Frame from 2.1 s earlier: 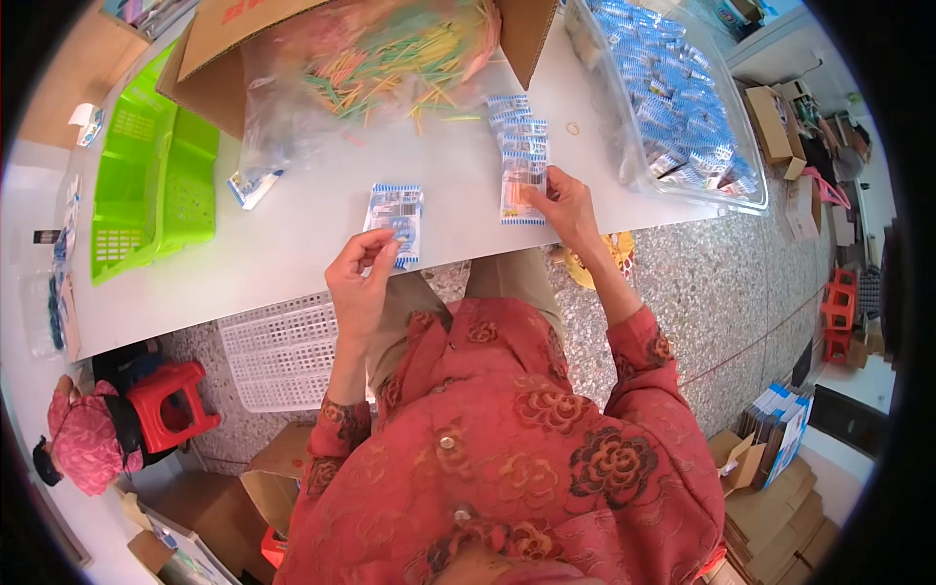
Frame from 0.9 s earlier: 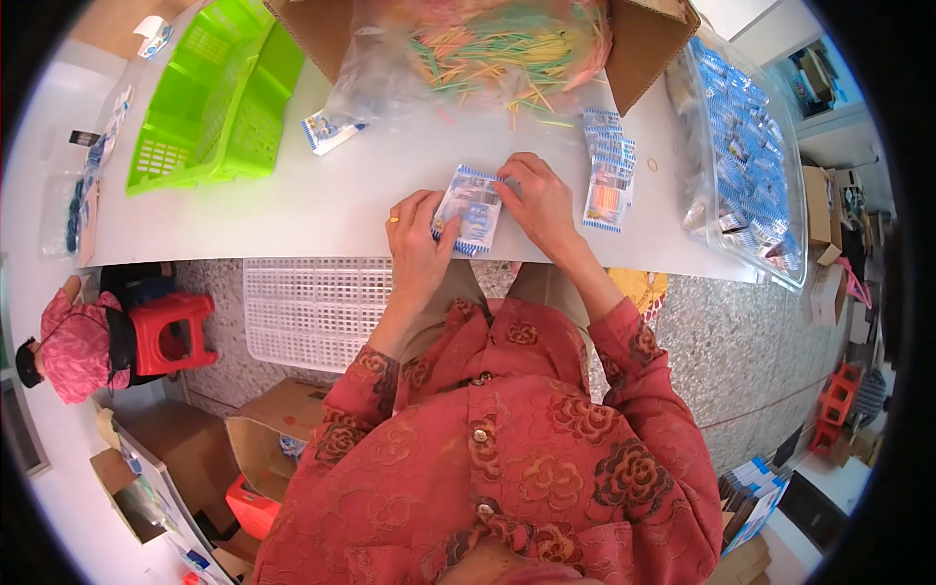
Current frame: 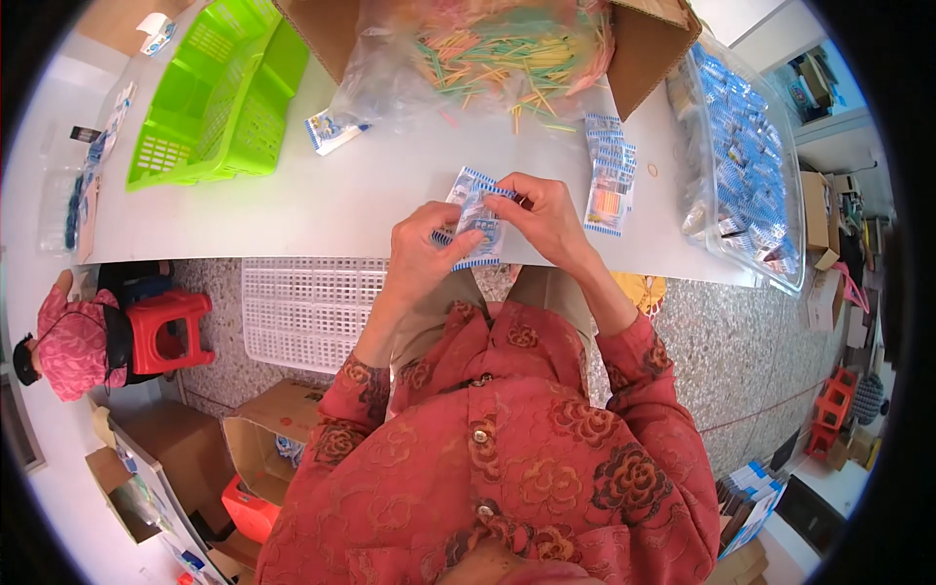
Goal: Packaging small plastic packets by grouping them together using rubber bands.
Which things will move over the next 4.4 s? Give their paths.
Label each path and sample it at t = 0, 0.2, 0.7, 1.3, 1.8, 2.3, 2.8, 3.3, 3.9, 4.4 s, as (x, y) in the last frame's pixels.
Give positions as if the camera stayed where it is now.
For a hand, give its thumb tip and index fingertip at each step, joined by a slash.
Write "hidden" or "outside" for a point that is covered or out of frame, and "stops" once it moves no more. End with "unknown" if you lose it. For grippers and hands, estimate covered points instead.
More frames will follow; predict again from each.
blue and white plastic packet: (480, 227) (475, 221) (475, 222) (478, 237) (448, 216) (421, 186) (429, 190) (429, 187) stops
bunch of colored sticks: hidden hidden hidden hidden hidden hidden hidden hidden (484, 33) (548, 100)
left hand: (471, 232)/(458, 208) (472, 233)/(464, 230) (470, 235)/(459, 239) (479, 248)/(471, 247) (456, 218)/(453, 210) (424, 202)/(423, 193) (430, 205)/(428, 189) (432, 203)/(430, 195) (429, 198)/(428, 187) (426, 197)/(424, 186)
right hand: (489, 202)/(491, 203) (489, 208)/(491, 204) (506, 220)/(503, 186) (496, 252)/(498, 240) (455, 214)/(454, 205) (490, 66)/(477, 59) (464, 61)/(458, 54) (464, 61)/(457, 51) (478, 36)/(484, 35) (528, 110)/(530, 113)

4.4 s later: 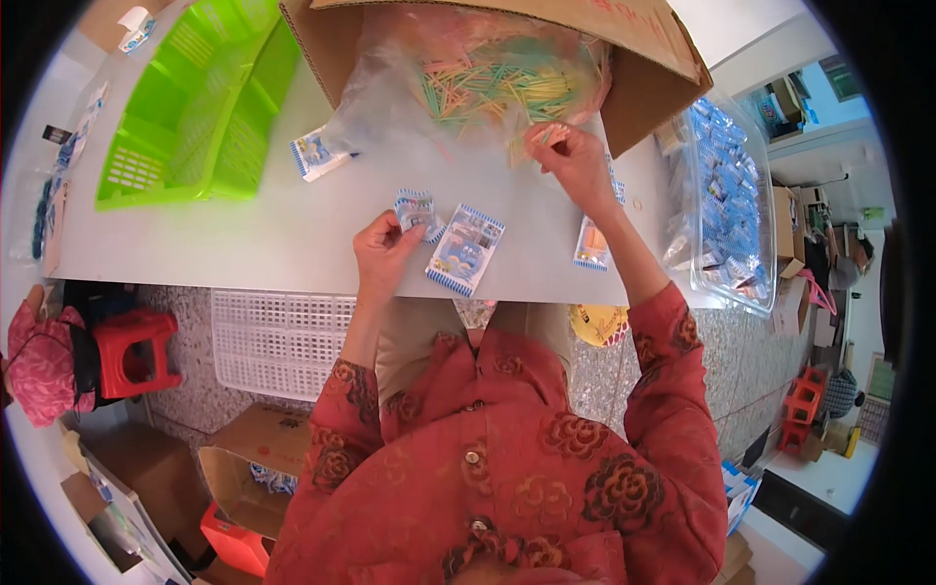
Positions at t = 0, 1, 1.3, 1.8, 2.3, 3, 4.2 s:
blue and white plastic packet: (418, 215) (448, 229) (469, 235) (472, 230) (472, 222) (441, 229) (388, 236)
bunch of colored sticks: (548, 137) (541, 182) (513, 213) (522, 213) (476, 235) (447, 239) (396, 245)
single pink stick: hidden hidden hidden hidden (506, 272) hidden (454, 227)
left hand: (417, 230)/(416, 219) (437, 242)/(436, 234) (454, 251)/(456, 244) (462, 250)/(466, 238) (463, 243)/(466, 230) (434, 247)/(432, 236) (388, 256)/(383, 241)
right hand: (528, 147)/(529, 149) (513, 200)/(511, 194) (489, 235)/(489, 227) (499, 234)/(493, 218) (516, 197)/(503, 187) (508, 248)/(505, 236) (460, 225)/(456, 206)

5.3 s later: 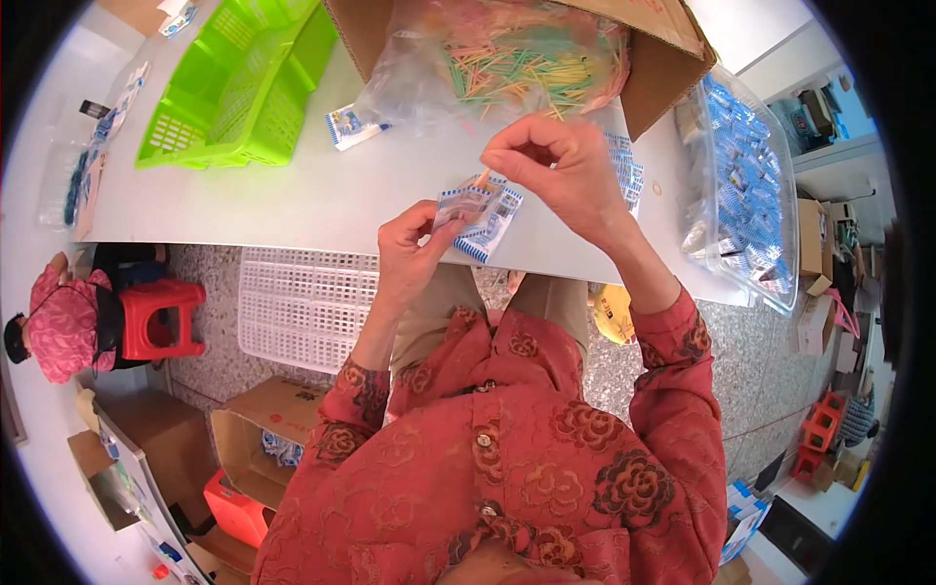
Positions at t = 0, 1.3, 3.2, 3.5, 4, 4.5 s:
blue and white plastic packet: (467, 208) (546, 244) (611, 220) stops
blue and white plastic packet: (488, 227) (488, 227) (470, 218) (471, 228) (500, 228) (500, 223)
bunch of colored sticks: (465, 215) (550, 251) (616, 218) stops
left hand: (453, 226)/(456, 207) (530, 255)/(528, 240) (461, 225)/(445, 197) (451, 223)/(437, 195) (484, 235)/(477, 240) (487, 235)/(479, 238)
right hand: (491, 159)/(491, 159) (550, 253)/(542, 235) (484, 212)/(491, 200) (479, 210)/(489, 205) (510, 214)/(514, 199) (523, 230)/(521, 196)

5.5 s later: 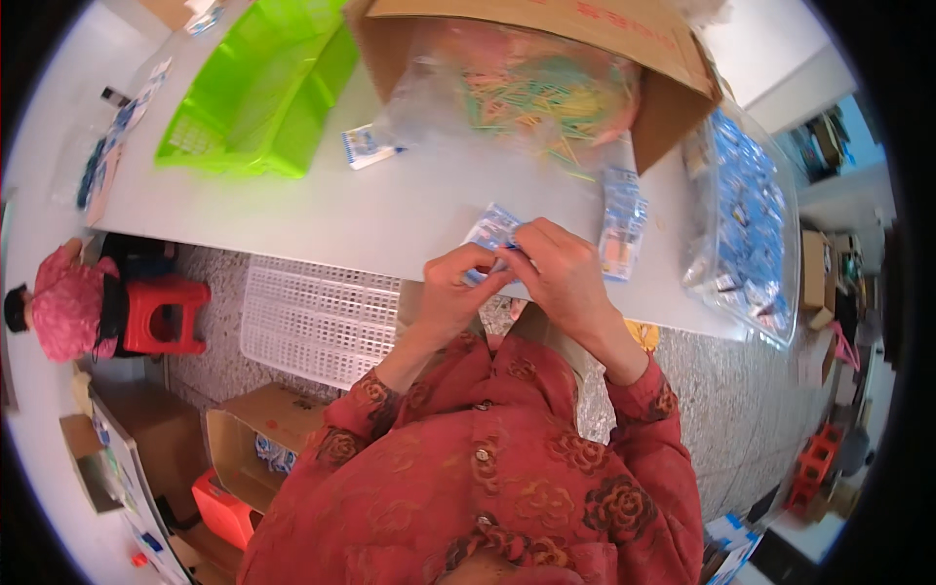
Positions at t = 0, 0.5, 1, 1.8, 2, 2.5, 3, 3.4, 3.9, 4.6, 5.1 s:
blue and white plastic packet: (494, 263) (515, 242) (445, 214) (451, 226) (454, 226) (451, 225) (446, 233) (445, 225) (440, 214) (522, 234) (528, 214)
bunch of colored sticks: hidden hidden hidden hidden hidden hidden hidden (533, 84) (557, 190) (588, 220) (575, 176)
left hand: (509, 274)/(501, 266) (510, 258)/(505, 252) (442, 226)/(437, 226) (447, 237)/(441, 238) (447, 238)/(442, 237) (445, 236)/(439, 237) (443, 241)/(438, 242) (442, 234)/(437, 236) (439, 226)/(434, 224) (516, 246)/(510, 243) (523, 226)/(516, 223)
right hand: (508, 254)/(521, 249) (505, 251)/(521, 247) (537, 140)/(531, 125) (495, 97)/(488, 89) (516, 97)/(507, 89) (490, 126)/(485, 120) (476, 129)/(477, 125) (516, 95)/(520, 92) (544, 196)/(550, 186) (557, 224)/(560, 212) (552, 184)/(551, 186)

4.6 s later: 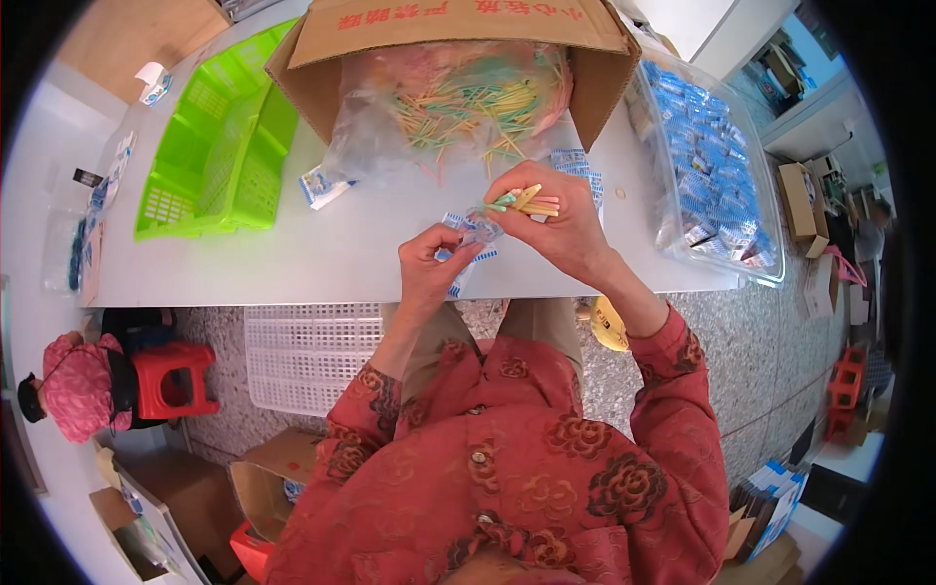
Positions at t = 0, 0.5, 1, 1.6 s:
blue and white plastic packet: (475, 234) (477, 213) (489, 197) (487, 196)
bunch of colored sticks: (524, 203) (504, 165) (494, 171) (484, 176)
left hand: (472, 246)/(466, 245) (475, 225)/(468, 224) (481, 216)/(478, 208) (479, 211)/(480, 207)
right hand: (495, 215)/(494, 203) (482, 179)/(485, 181) (503, 124)/(476, 149) (495, 120)/(464, 150)

